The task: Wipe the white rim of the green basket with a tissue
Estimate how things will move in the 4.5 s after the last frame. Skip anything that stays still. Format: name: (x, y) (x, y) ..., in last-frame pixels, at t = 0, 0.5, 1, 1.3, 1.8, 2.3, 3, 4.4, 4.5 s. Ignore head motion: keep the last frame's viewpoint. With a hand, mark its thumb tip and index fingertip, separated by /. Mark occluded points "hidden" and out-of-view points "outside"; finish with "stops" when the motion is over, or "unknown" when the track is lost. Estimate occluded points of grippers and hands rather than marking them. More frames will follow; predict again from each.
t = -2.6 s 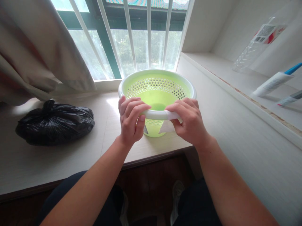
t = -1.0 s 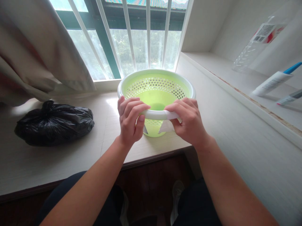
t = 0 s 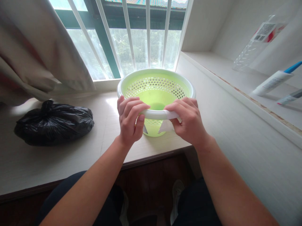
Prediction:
left hand: (142, 116)/(149, 109) (141, 116)/(149, 109) (141, 116)/(149, 109) (141, 115)/(149, 109) (141, 116)/(149, 109) (142, 115)/(149, 109) (140, 116)/(149, 108) (148, 119)/(149, 108) (148, 120)/(149, 108)

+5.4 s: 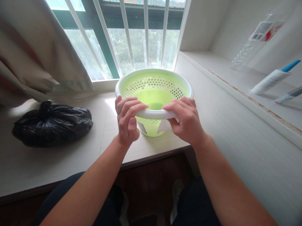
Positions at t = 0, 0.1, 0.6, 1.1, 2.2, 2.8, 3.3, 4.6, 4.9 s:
white tissue: (165, 126) (165, 126) (165, 126) (165, 126) (166, 124) (167, 124) (169, 123) stops

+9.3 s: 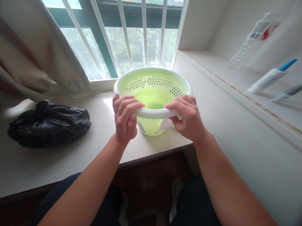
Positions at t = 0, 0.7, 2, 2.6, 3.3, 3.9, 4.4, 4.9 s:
left hand: (132, 116)/(144, 108) (132, 116)/(143, 107) (131, 115)/(142, 108) (131, 115)/(143, 108) (131, 115)/(143, 108) (131, 115)/(143, 107) (130, 113)/(142, 107) (129, 108)/(143, 105)

